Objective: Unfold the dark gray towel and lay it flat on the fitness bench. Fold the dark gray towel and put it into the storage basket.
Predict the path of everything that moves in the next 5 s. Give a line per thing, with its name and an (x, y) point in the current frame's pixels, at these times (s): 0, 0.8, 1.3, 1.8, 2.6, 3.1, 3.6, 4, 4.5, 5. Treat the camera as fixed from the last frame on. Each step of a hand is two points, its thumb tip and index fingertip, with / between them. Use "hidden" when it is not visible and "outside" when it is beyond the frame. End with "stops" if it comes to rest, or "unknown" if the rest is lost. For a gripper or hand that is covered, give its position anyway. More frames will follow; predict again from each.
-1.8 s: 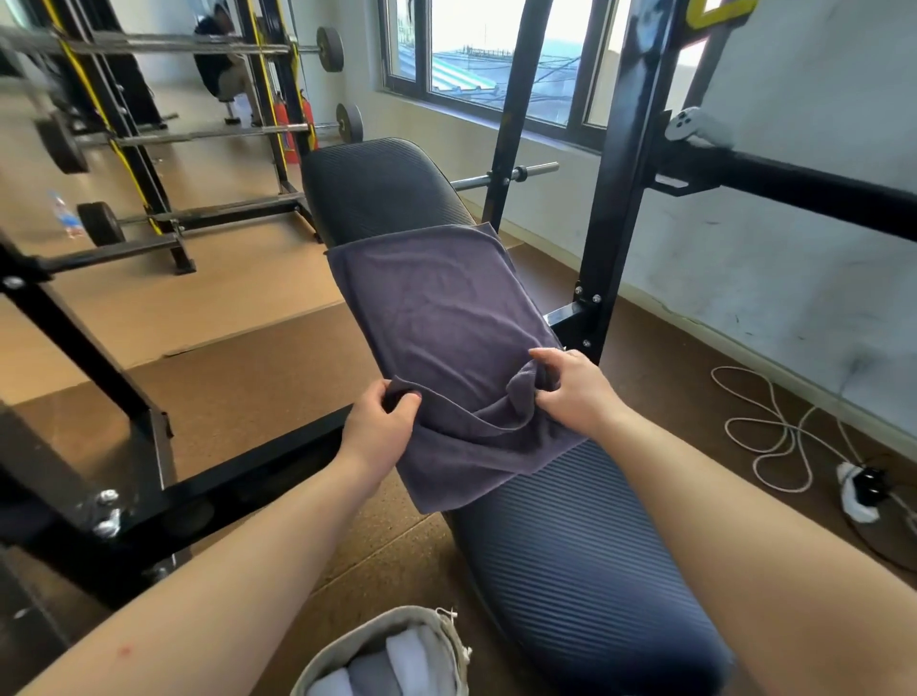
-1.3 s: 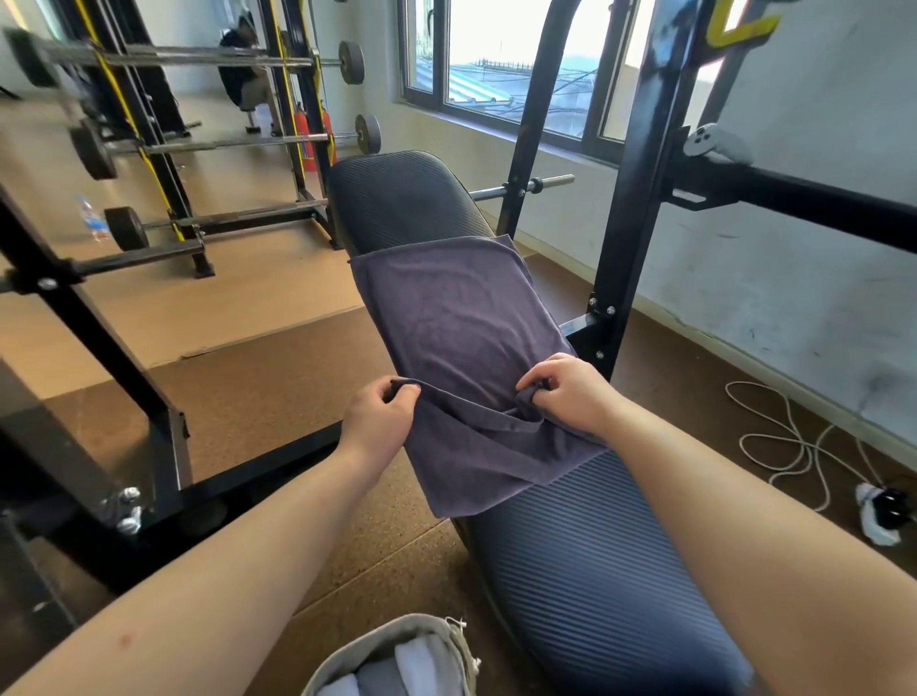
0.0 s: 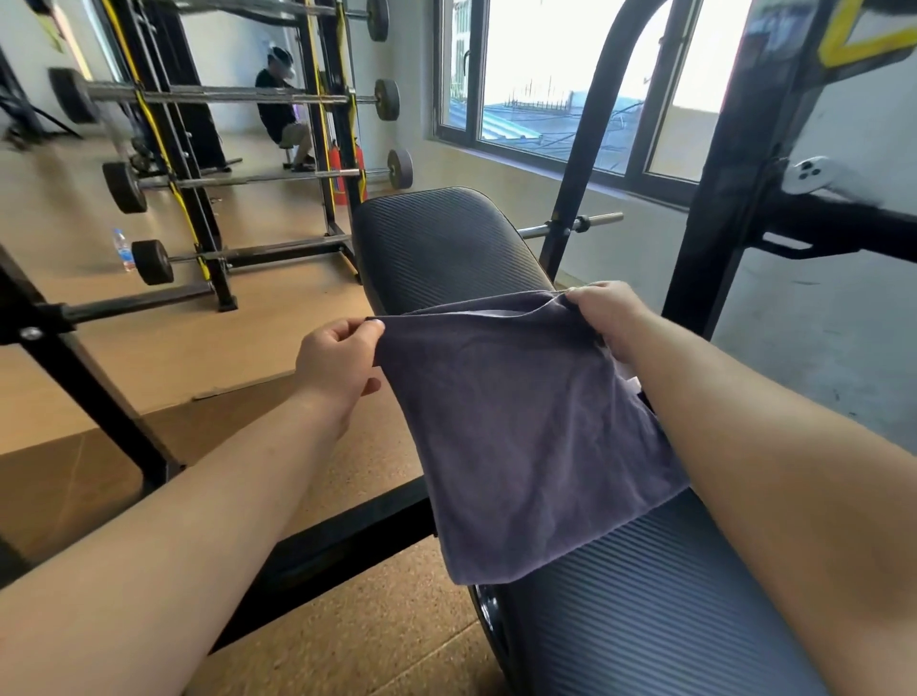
dark gray towel: (516, 431) (551, 433) (547, 586) outside outside outside outside outside outside outside
left hand: (368, 317)/(380, 321) (368, 333)/(365, 327) (180, 440)/(190, 405) outside outside outside outside outside outside outside
right hand: (566, 296)/(562, 306) (692, 284)/(686, 276) (863, 313)/(851, 304) outside/(916, 682) outside outside outside outside outside outside

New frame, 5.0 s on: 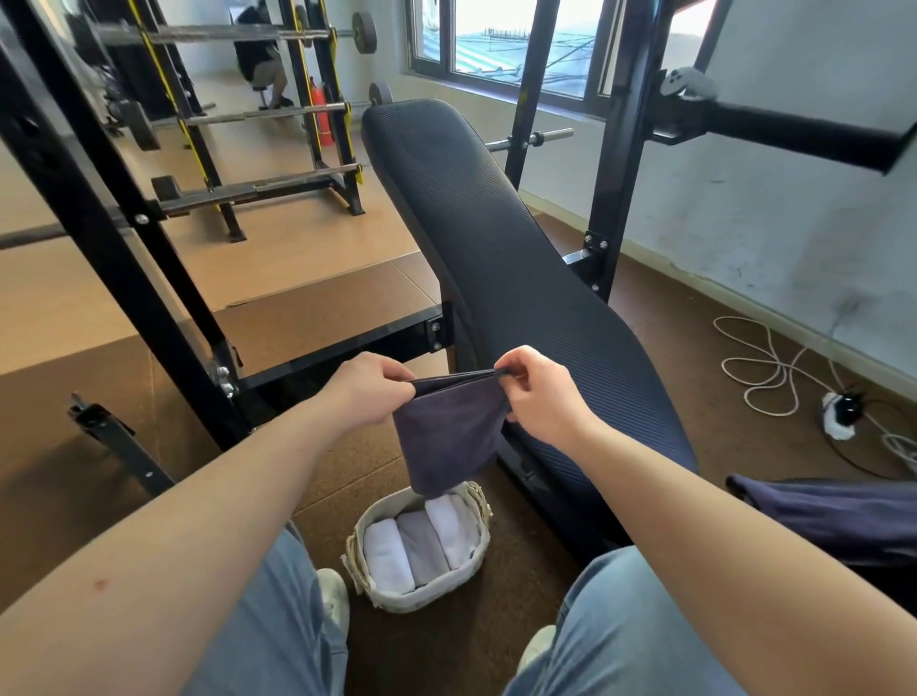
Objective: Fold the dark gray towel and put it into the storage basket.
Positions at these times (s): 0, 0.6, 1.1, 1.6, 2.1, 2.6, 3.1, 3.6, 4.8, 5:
dark gray towel: (450, 428) (437, 473) (449, 464) (449, 464) (450, 443) (444, 451) (443, 455) (444, 440) (424, 444) (424, 447)
left hand: (407, 385)/(427, 391) (408, 436)/(408, 423) (402, 431)/(419, 423) (413, 445)/(420, 422) (413, 411)/(409, 402) (403, 406)/(399, 388) (415, 457)/(425, 416) (409, 415)/(402, 374) (407, 453)/(407, 415) (387, 436)/(400, 420)
right hand: (506, 376)/(497, 368) (483, 433)/(480, 423) (494, 429)/(484, 406) (488, 441)/(474, 423) (485, 409)/(486, 401) (478, 435)/(489, 395) (471, 454)/(466, 412) (483, 408)/(484, 393) (460, 441)/(456, 419) (459, 436)/(450, 428)

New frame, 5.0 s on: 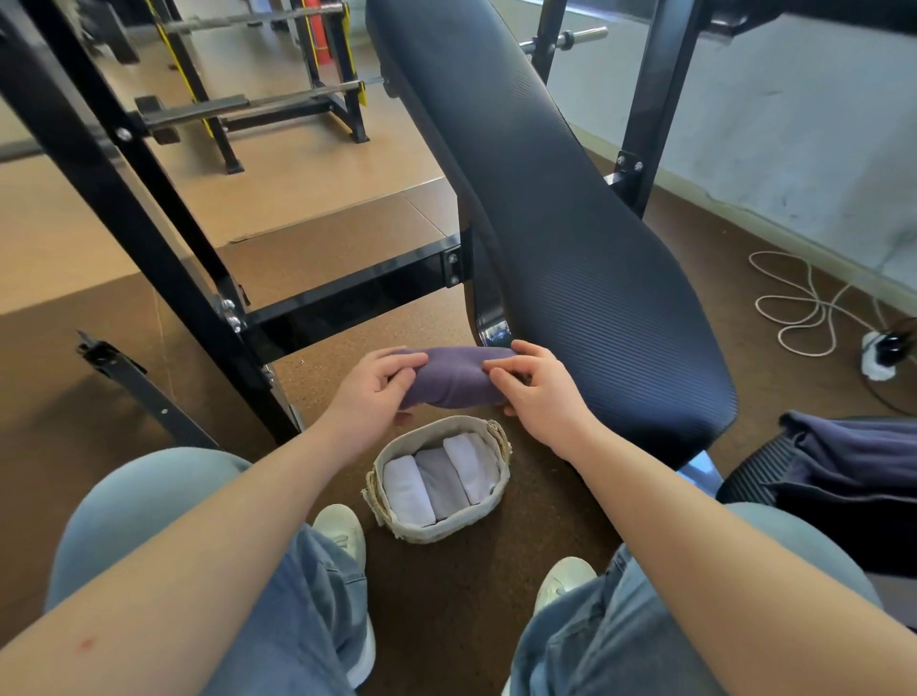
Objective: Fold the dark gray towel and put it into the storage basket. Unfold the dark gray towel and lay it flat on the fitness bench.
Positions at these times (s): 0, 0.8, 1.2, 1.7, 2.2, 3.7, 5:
dark gray towel: (454, 377) (434, 455) (431, 471) (428, 488) (427, 491) (424, 477) (424, 477)
left hand: (410, 367)/(423, 351) (408, 424)/(396, 411) (416, 444)/(404, 441) (422, 448)/(409, 443) (413, 463)/(406, 442) (471, 401)/(455, 344) (892, 400)/outside
right hand: (489, 369)/(478, 359) (437, 468)/(439, 436) (423, 475)/(429, 456) (430, 462)/(433, 446) (429, 469)/(428, 435) (475, 402)/(474, 342) outside

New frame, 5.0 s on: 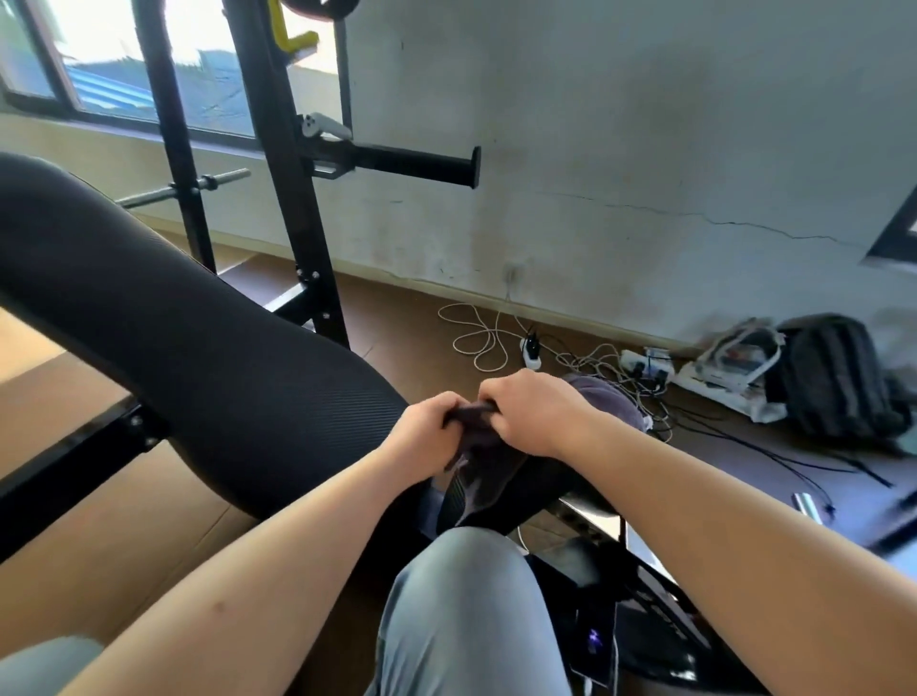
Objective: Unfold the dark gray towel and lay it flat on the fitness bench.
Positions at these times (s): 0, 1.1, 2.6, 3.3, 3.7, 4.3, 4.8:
dark gray towel: (487, 456) (206, 434) (165, 476) (234, 433) (259, 425) (258, 403) (243, 396)
left hand: (455, 421)/(473, 420) (111, 399)/(99, 381) outside (15, 300)/(47, 298) (139, 285)/(160, 294) (200, 269)/(198, 250) (144, 297)/(153, 283)
right hand: (493, 411)/(487, 408) (317, 347)/(294, 345) (331, 393)/(296, 401) (323, 374)/(318, 381) (347, 371)/(344, 379) (366, 360)/(376, 358) (282, 330)/(291, 317)

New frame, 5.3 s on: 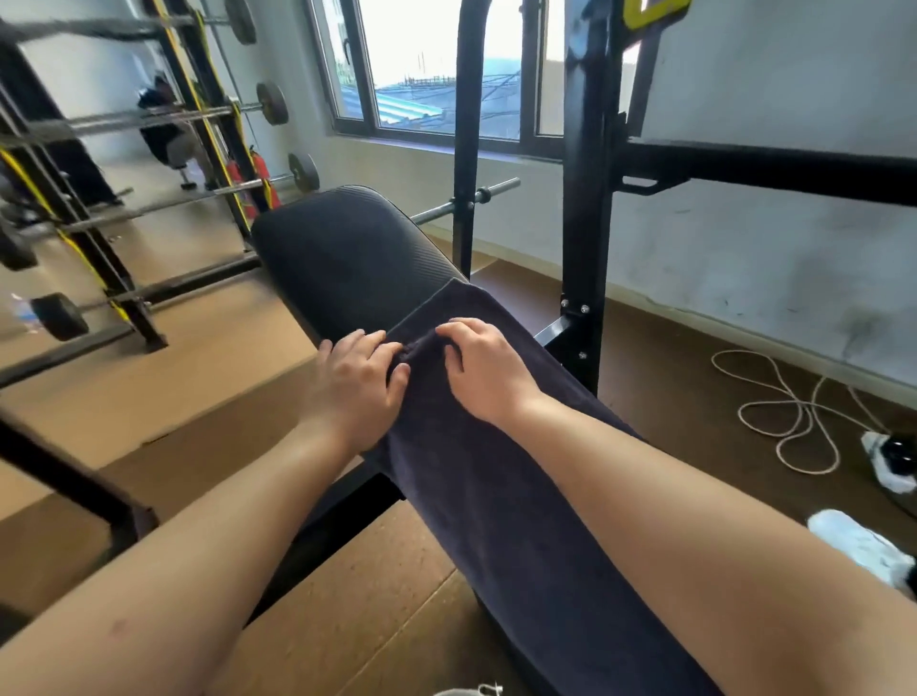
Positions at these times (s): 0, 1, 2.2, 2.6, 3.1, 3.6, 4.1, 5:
dark gray towel: (509, 495) (510, 483) (531, 474) (523, 464) (515, 455) (483, 434) (446, 390) (446, 415)
left hand: (402, 363)/(393, 345) (393, 351)/(388, 321) outside outside (543, 525)/(549, 553) (365, 408)/(374, 408) (283, 336)/(288, 338) (282, 342)/(288, 345)
right hand: (451, 347)/(440, 330) (478, 329)/(495, 304) (757, 649)/(754, 594) (759, 605)/(756, 565) (730, 475)/(704, 462) (602, 332)/(587, 323) (485, 252)/(480, 260) (467, 302)/(468, 298)

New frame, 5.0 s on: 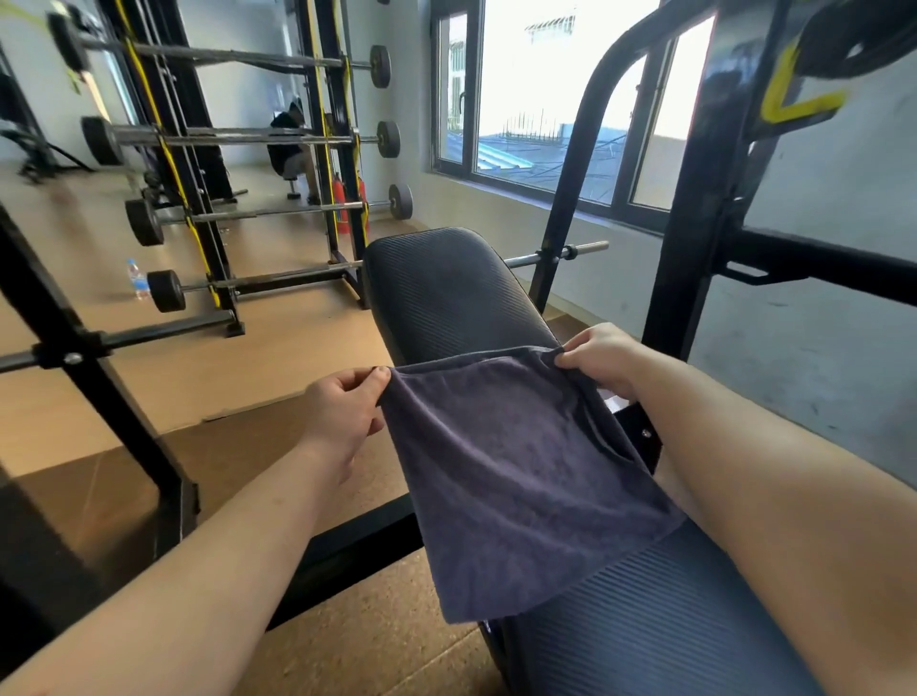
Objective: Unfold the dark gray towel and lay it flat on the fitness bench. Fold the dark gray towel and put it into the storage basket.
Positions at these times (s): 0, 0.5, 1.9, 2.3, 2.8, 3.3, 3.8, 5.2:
dark gray towel: (516, 474) (506, 482) outside outside outside outside outside outside
left hand: (378, 366)/(382, 370) (345, 358)/(348, 364) outside outside outside outside outside outside
right hand: (554, 361)/(556, 357) (623, 359)/(606, 349) outside outside outside outside outside outside

